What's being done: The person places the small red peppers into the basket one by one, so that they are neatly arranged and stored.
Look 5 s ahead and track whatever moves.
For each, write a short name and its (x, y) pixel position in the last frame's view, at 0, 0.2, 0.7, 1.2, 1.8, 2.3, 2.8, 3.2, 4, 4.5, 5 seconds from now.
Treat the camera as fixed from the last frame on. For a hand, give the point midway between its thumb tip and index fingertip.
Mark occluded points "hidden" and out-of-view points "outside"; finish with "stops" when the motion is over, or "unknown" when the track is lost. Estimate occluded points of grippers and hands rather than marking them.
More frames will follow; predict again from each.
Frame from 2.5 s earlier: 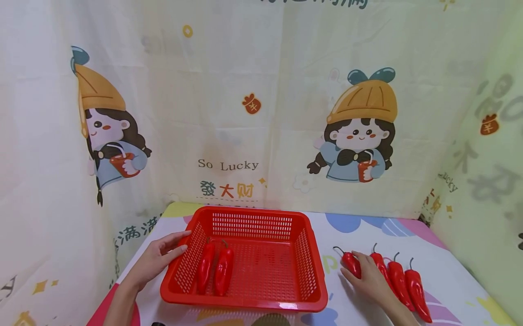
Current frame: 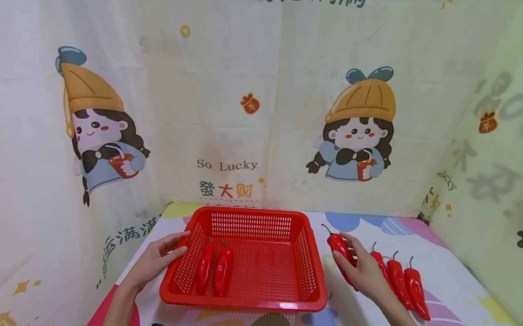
small red pepper: (343, 256) (341, 254) (334, 250) (324, 246) (307, 244) (288, 247) (279, 250) (272, 253) (258, 262) (253, 269) (236, 272)
right hand: (337, 246) (335, 243) (328, 239) (317, 237) (299, 237) (280, 241) (270, 241) (264, 242) (253, 250) (252, 256) (252, 256)

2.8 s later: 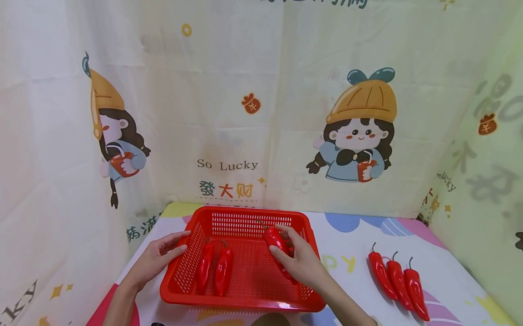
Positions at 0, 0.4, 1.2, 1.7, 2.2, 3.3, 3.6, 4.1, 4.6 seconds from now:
small red pepper: (279, 251) (273, 254) (259, 263) (254, 269) (237, 272) stops
right hand: (270, 241) (264, 242) (254, 250) (252, 256) (252, 256) (265, 250) (270, 250) (276, 251) (290, 246)

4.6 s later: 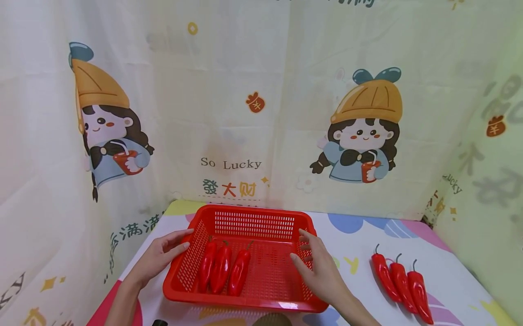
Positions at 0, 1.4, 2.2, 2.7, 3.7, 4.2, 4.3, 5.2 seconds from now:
small red pepper: (384, 275) (384, 275) (384, 275) (384, 275) (379, 267) (378, 270) (376, 273) (367, 270)
right hand: (293, 247) (337, 245) (358, 252) (367, 258) (372, 262) (373, 269) (372, 271) (367, 272)

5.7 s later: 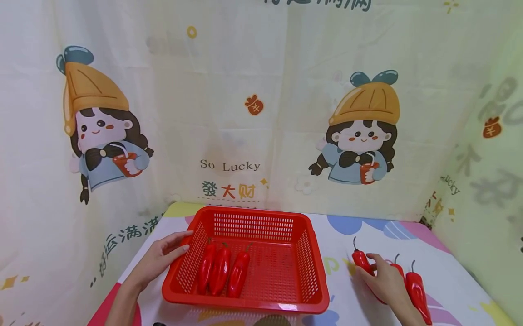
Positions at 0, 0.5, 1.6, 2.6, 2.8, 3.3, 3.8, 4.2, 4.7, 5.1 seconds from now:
small red pepper: (364, 268) (358, 268) (340, 261) (310, 255) (304, 256) (288, 258) (277, 263) (267, 269) (254, 273) (256, 273)
right hand: (364, 267) (357, 255) (337, 244) (303, 241) (297, 242) (282, 244) (271, 251) (264, 256) (264, 259) (263, 263)

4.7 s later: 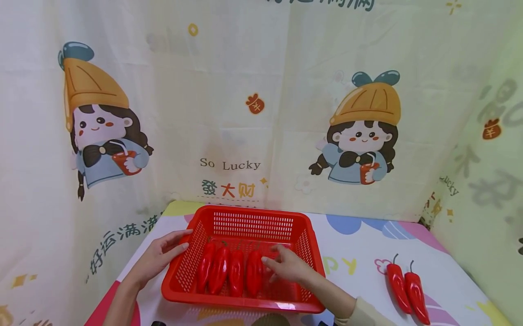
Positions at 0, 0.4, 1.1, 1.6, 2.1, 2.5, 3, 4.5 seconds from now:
right hand: (264, 259) (263, 263) (274, 251) (291, 244) (308, 242) (320, 243) (331, 244) (367, 257)

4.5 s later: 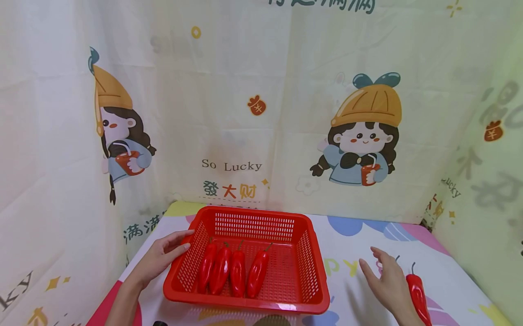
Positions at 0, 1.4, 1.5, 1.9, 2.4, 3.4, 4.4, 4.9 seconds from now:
small red pepper: hidden (393, 276) (389, 276) (387, 279) (384, 283) (379, 282) (365, 270) (354, 263)
right hand: (368, 258) (391, 270) (390, 271) (384, 278) (378, 279) (374, 273) (359, 253) (349, 247)

